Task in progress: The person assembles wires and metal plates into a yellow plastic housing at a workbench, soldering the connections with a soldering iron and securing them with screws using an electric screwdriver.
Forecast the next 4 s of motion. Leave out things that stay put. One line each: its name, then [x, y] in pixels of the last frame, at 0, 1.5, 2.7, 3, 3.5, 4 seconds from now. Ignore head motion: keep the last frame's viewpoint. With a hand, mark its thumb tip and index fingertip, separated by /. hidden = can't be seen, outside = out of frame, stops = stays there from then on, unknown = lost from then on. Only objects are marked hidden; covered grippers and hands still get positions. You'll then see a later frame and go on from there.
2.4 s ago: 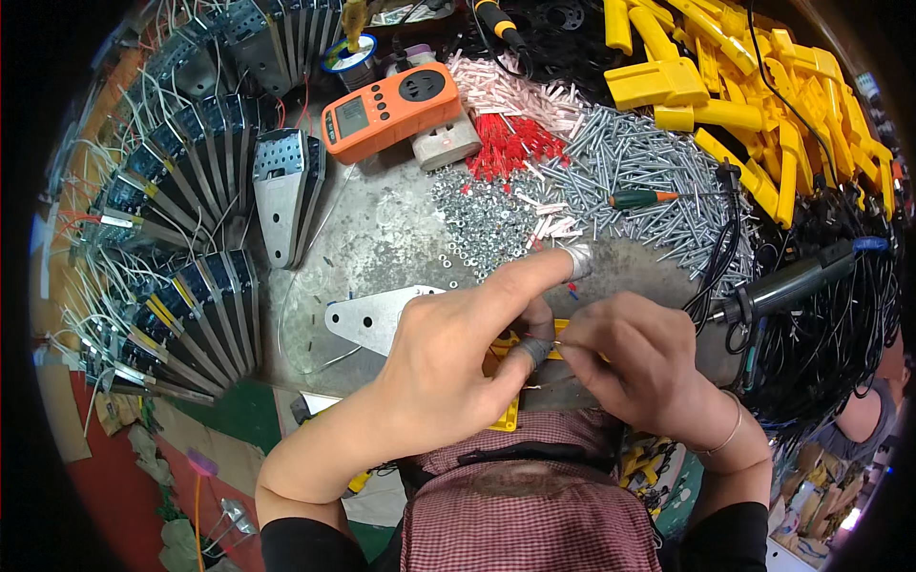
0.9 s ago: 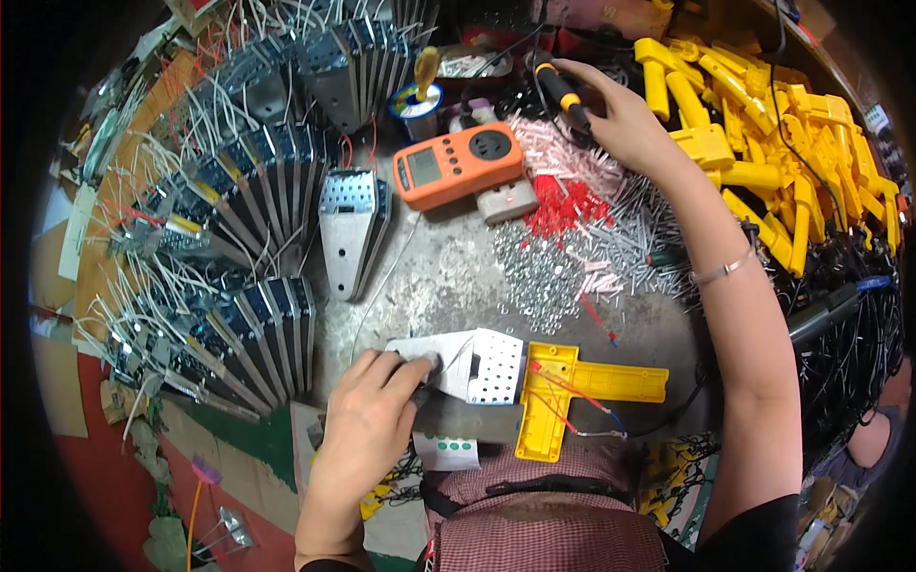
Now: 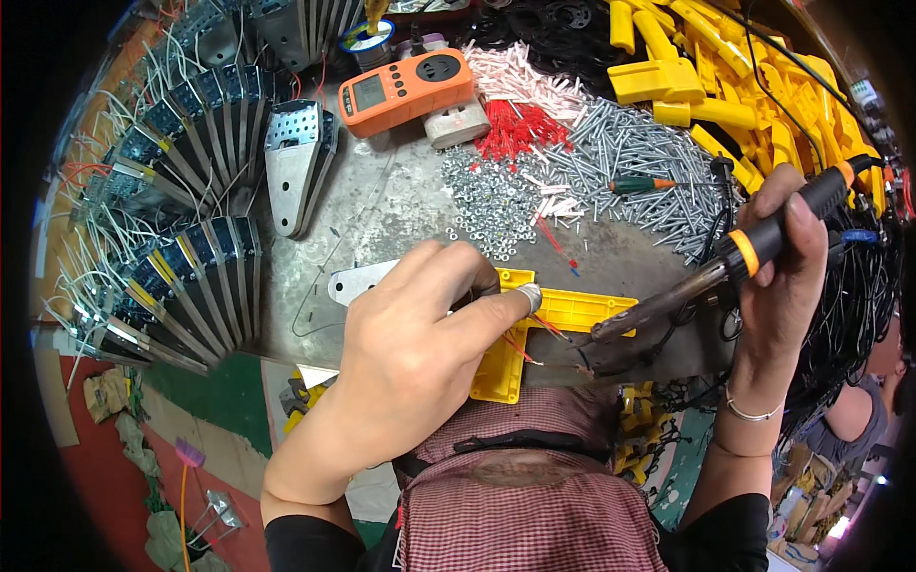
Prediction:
black and orange soldering iron: [744, 250] [746, 263] [717, 294] [749, 262] outside [508, 26]
yellow housing base with metal plate: [504, 317] [504, 317] [504, 317] [504, 317] [482, 302] [481, 298]
thin solder wire: [318, 279] [324, 262] [319, 271] [306, 252] stops
left hand: [473, 319]/[520, 297] [500, 324]/[537, 302] [406, 327]/[453, 283] [455, 335]/[459, 291] [521, 373]/[547, 351] [497, 340]/[522, 310]
right hand: [796, 197]/[759, 209] [787, 208]/[757, 217] [772, 242]/[740, 244] [800, 215]/[762, 217] outside [614, 291]/[613, 250]

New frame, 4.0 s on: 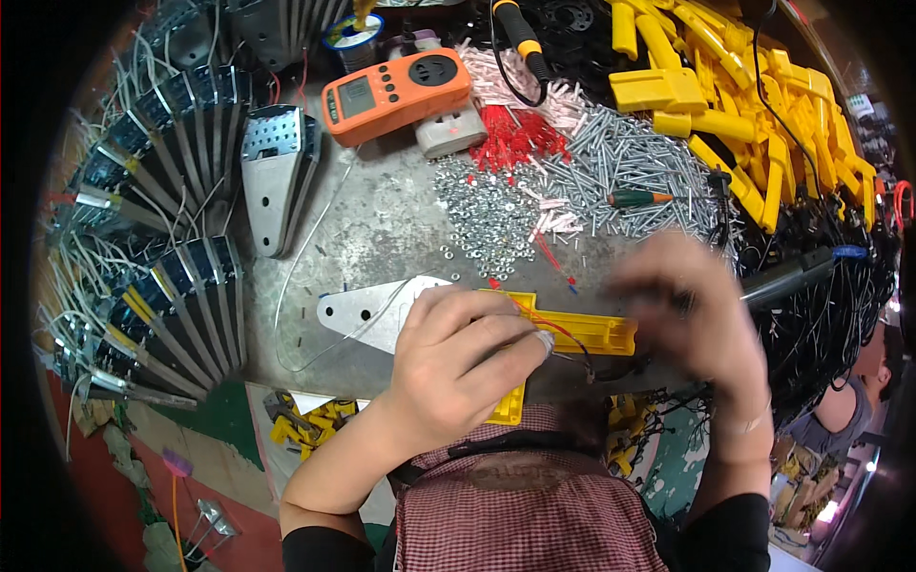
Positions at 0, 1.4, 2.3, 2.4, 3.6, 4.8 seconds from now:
yellow housing base with metal plate: [487, 322] [498, 337] [494, 332] [494, 332] [491, 338] [479, 331]
small green and orange screwdriver: [640, 197] [640, 197] [675, 192] [690, 199] hidden [678, 166]
left hand: [505, 367]/[534, 341] [531, 344]/[531, 319] [475, 353]/[498, 359] [473, 351]/[495, 358] [501, 354]/[515, 321] [526, 443]/[562, 374]
right hand: [622, 318]/[624, 278] [575, 337]/[575, 333] [680, 209]/[675, 179] [688, 211]/[686, 185] [612, 299]/[590, 369] [683, 312]/[672, 284]

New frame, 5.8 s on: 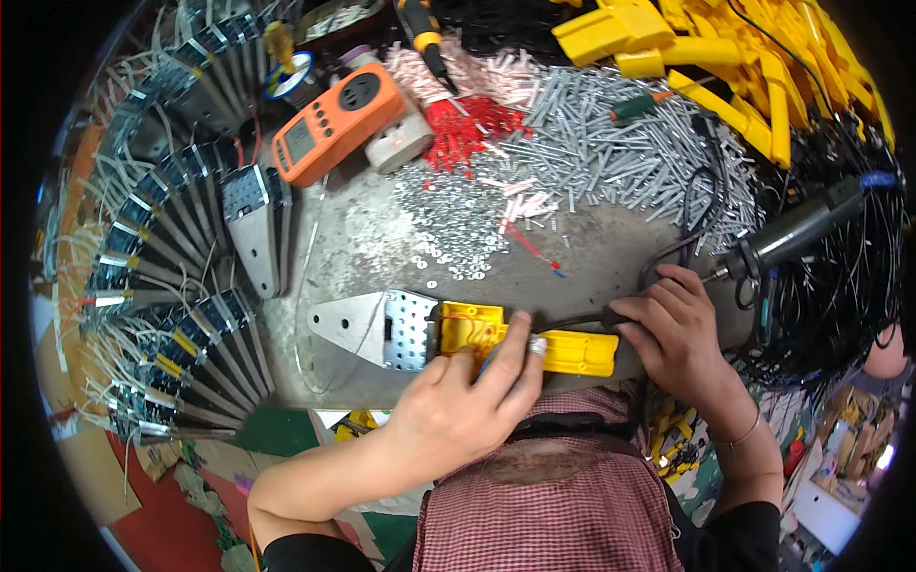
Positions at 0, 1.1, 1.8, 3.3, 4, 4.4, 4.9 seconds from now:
black power cord: [693, 229] [709, 211] [686, 240] stops
yellow plastic housing cover: hidden hidden [812, 53] [727, 219] [730, 311] [619, 371] [496, 336]
left hand: [495, 385]/[524, 350] [509, 380]/[525, 338] [500, 387]/[533, 327] [530, 384]/[549, 336] [527, 380]/[552, 329] [521, 397]/[534, 349] [525, 433]/[519, 395]
right hand: [627, 327]/[622, 308] [621, 315]/[615, 295] [818, 67]/[812, 50] [783, 277]/[710, 187] [644, 313]/[649, 244] [566, 343]/[566, 297] [533, 345]/[518, 306]

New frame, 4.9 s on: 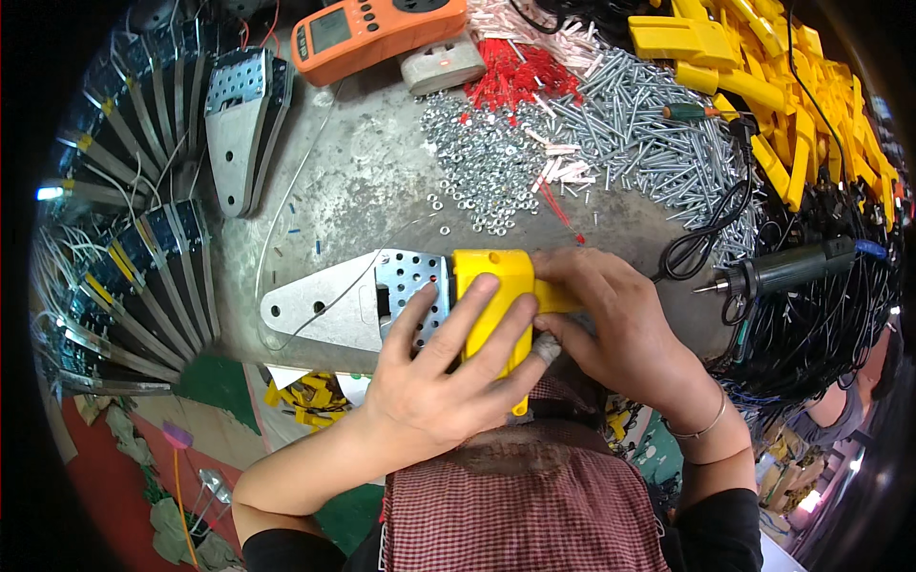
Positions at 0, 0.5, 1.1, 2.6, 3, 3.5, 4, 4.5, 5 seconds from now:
yellow housing base with metal plate: [444, 297] [412, 296] [394, 286] [462, 307] [473, 307] [480, 307] [479, 309] [489, 301] [489, 301]
yellow plastic housing cover: [508, 300] [483, 315] [457, 320] [531, 320] [541, 314] [543, 315] [534, 321] [541, 314] [541, 314]
bunch of small screws: hidden hidden hidden [600, 139] [631, 121] [555, 249] [536, 265] [603, 332] [542, 441]
left hand: [521, 412]/[521, 369] [497, 401]/[508, 343] [479, 401]/[488, 364] [530, 408]/[542, 369] [529, 395]/[555, 375] [533, 397]/[558, 374] [535, 402]/[563, 373] [538, 393]/[589, 348] [473, 444]/[500, 418]
right hand: [546, 316]/[544, 271] [542, 299]/[562, 294] [532, 295]/[542, 291] [609, 146]/[600, 126] [633, 133]/[627, 124] [569, 257]/[568, 242] [553, 279]/[548, 265] [619, 347]/[604, 326] [551, 458]/[558, 437]

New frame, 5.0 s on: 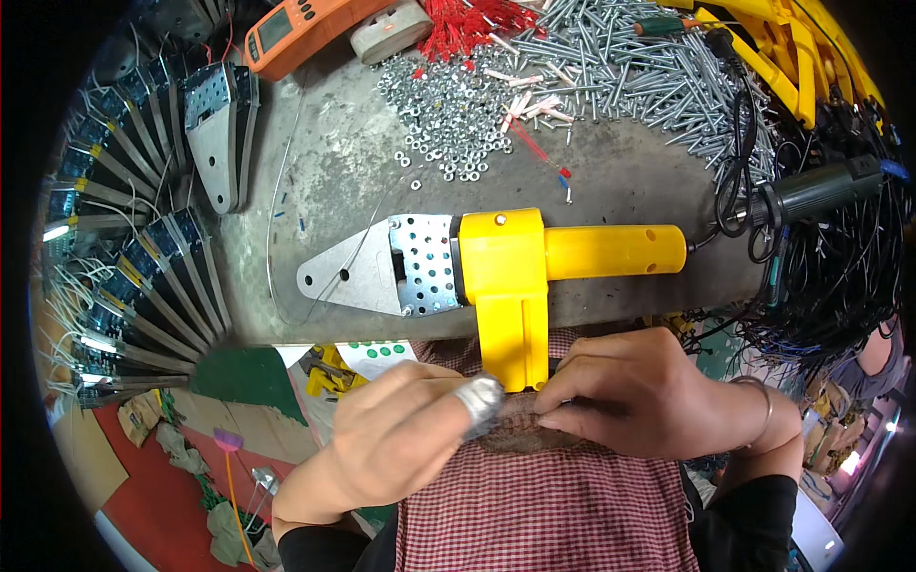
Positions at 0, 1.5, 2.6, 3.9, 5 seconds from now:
yellow housing base with metal plate: [458, 262] [458, 262] [458, 262] hidden [423, 267]
yellow plastic housing cover: [530, 265] [530, 265] [530, 265] [530, 265] [540, 282]
bunch of small screws: [538, 406] [655, 233] hidden [641, 266] hidden
left hand: [464, 412]/[483, 383] [417, 374]/[439, 334] [544, 160]/[595, 137] [511, 189]/[556, 142] [567, 276]/[612, 237]
right hand: [550, 426]/[556, 401] [671, 249]/[662, 229] [657, 308]/[659, 282] [639, 275]/[658, 266] [634, 268]/[649, 258]

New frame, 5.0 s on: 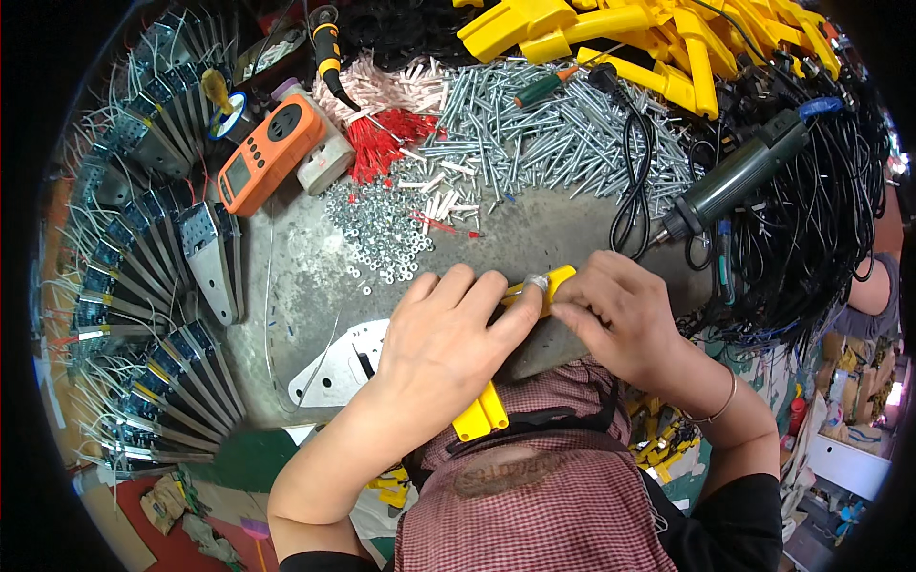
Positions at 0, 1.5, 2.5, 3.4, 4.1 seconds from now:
yellow housing base with metal plate: [384, 347] [344, 365] [348, 360] [365, 349] [381, 353]
black power cord: [633, 193] [633, 193] [605, 191] [621, 193] [621, 193]
yellow plastic housing cover: [479, 343] [482, 325] [485, 329] [476, 342] [450, 341]
dark green electric screwdriver: [736, 174] [736, 174] [736, 174] [736, 174] [751, 236]
left hand: [497, 334]/[527, 293] [427, 304]/[463, 247] [483, 330]/[505, 278] [496, 348]/[511, 299] [510, 341]/[523, 296]
right hand: [560, 312]/[569, 301] [504, 342]/[513, 328] [568, 281]/[565, 267] [601, 227]/[577, 224] [806, 203]/[765, 114]

